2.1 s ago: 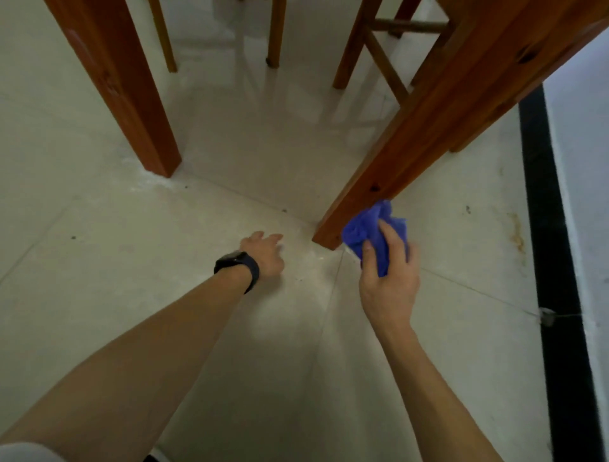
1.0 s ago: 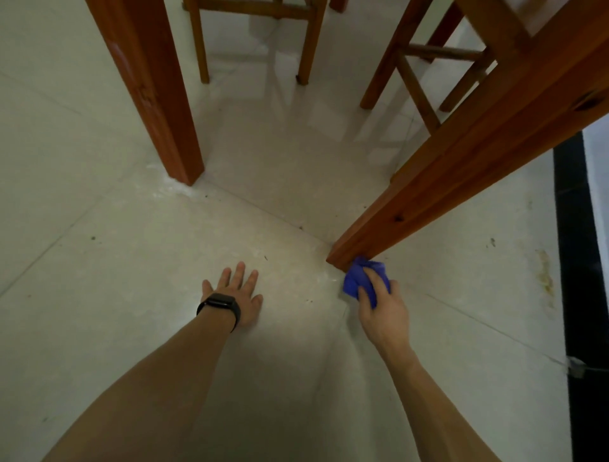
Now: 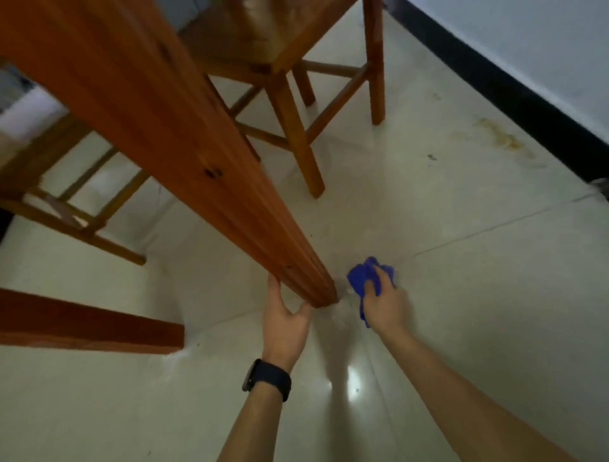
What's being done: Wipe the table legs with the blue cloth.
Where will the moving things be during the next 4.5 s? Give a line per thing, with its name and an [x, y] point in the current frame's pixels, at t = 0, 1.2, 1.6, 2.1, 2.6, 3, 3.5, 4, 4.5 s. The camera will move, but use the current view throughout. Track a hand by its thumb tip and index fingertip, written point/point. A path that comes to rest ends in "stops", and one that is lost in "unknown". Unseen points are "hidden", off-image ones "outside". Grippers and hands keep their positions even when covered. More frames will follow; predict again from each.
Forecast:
blue cloth: [369, 279] [303, 352] [276, 330] [284, 297] [280, 298] [313, 326] [292, 294] [247, 279] [271, 337]
left hand: [311, 299]/[280, 259] [295, 327]/[295, 317] [252, 313]/[248, 309] [272, 283]/[275, 269] [261, 275]/[261, 274] [304, 300]/[311, 308] [274, 265]/[285, 268] [222, 247]/[232, 247] [263, 300]/[269, 306]
right hand: [371, 280]/[374, 265] [296, 349]/[289, 324] [302, 343]/[286, 327] [282, 262]/[282, 226] [295, 271]/[295, 237] [298, 272]/[299, 238] [298, 273]/[297, 241] [296, 275]/[299, 240] [279, 267]/[288, 222]

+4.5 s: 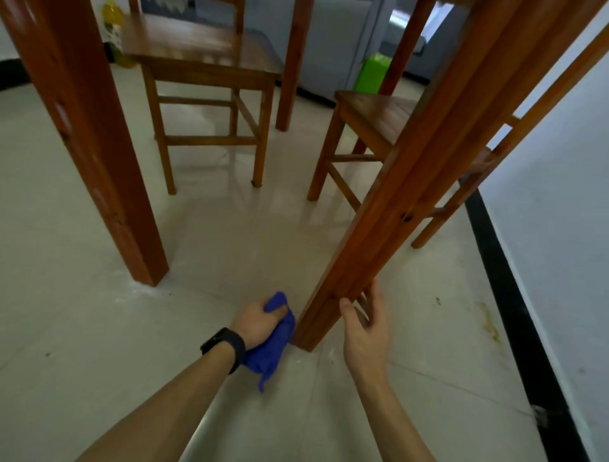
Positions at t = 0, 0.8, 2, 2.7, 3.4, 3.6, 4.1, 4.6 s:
blue cloth: [272, 338] [244, 313] outside [54, 145] [62, 113] [96, 117] [118, 102] [81, 59]
left hand: [289, 305]/[288, 313] [243, 271]/[248, 285] outside outside outside [14, 18]/[45, 43] [22, 50]/[62, 70] outside/[20, 62]
right hand: [344, 294]/[370, 270] [299, 323]/[298, 322] [18, 10]/outside [58, 159]/[42, 112] [65, 151]/[42, 71] [107, 159]/[70, 75] [112, 91]/[110, 66] [78, 43]/[67, 22]

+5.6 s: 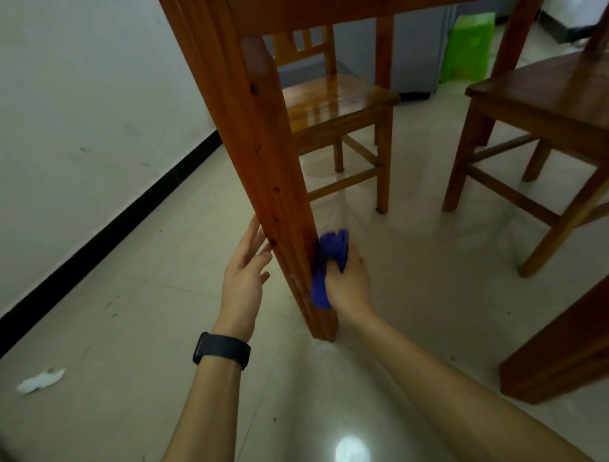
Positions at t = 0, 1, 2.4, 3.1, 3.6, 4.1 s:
blue cloth: [329, 262] [314, 267] [279, 256] [274, 250] [307, 313] [266, 258]
left hand: [265, 245]/[255, 210] [237, 231]/[258, 218] [225, 235]/[264, 231] [217, 235]/[262, 230] [278, 289]/[283, 295] [262, 256]/[250, 241]
right hand: [329, 255]/[330, 244] [312, 280]/[315, 245] [293, 276]/[264, 233] [288, 269]/[261, 232] [293, 313]/[296, 285] [332, 233]/[332, 219]

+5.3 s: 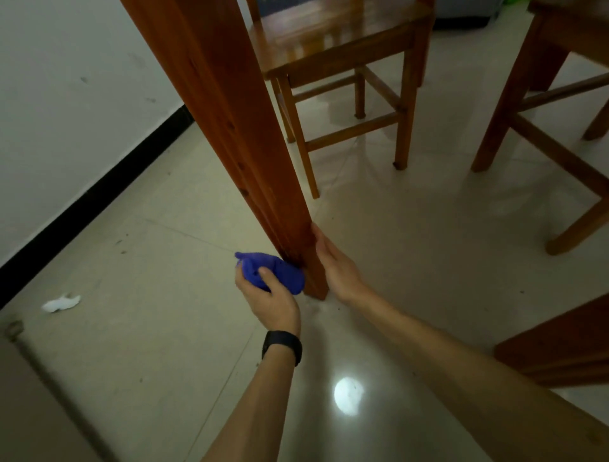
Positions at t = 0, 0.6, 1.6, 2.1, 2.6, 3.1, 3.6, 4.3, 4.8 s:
blue cloth: [271, 272] [268, 274] [323, 344] [178, 296] hidden hidden hidden hidden hidden
left hand: [260, 266]/[242, 259] [264, 270]/[243, 265] [316, 323]/[321, 330] [153, 265]/[168, 276] unknown
right hand: [318, 234]/[313, 217] [312, 255]/[314, 232] [316, 280]/[312, 288] [176, 266]/[182, 268] unknown

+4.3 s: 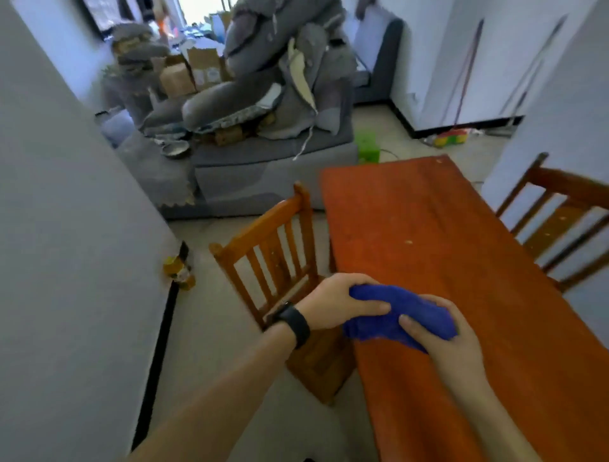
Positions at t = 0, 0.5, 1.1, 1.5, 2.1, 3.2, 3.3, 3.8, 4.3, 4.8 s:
blue cloth: [397, 315] outside outside outside outside outside outside outside outside outside
left hand: [389, 301]/[386, 290] outside outside outside outside outside outside outside outside outside
right hand: [399, 318]/[415, 297] outside outside outside outside outside outside outside outside outside

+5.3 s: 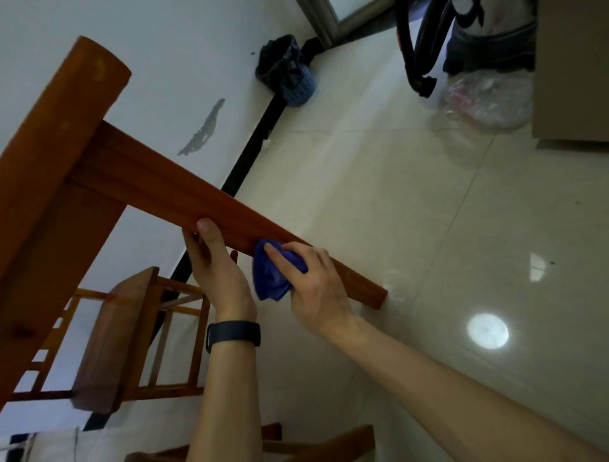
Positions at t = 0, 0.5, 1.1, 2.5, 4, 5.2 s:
blue cloth: [276, 270] [326, 267] [346, 287] [373, 308] [174, 285] [356, 323]
left hand: [201, 223]/[187, 216] [252, 242]/[228, 238] [292, 265]/[269, 257] [296, 264]/[275, 256] [165, 287]/[137, 291] [346, 325]/[336, 315]
right hand: [285, 280]/[274, 242] [336, 280]/[327, 243] [357, 291]/[341, 275] [375, 307]/[390, 297] [261, 259]/[223, 214] [354, 292]/[320, 264]

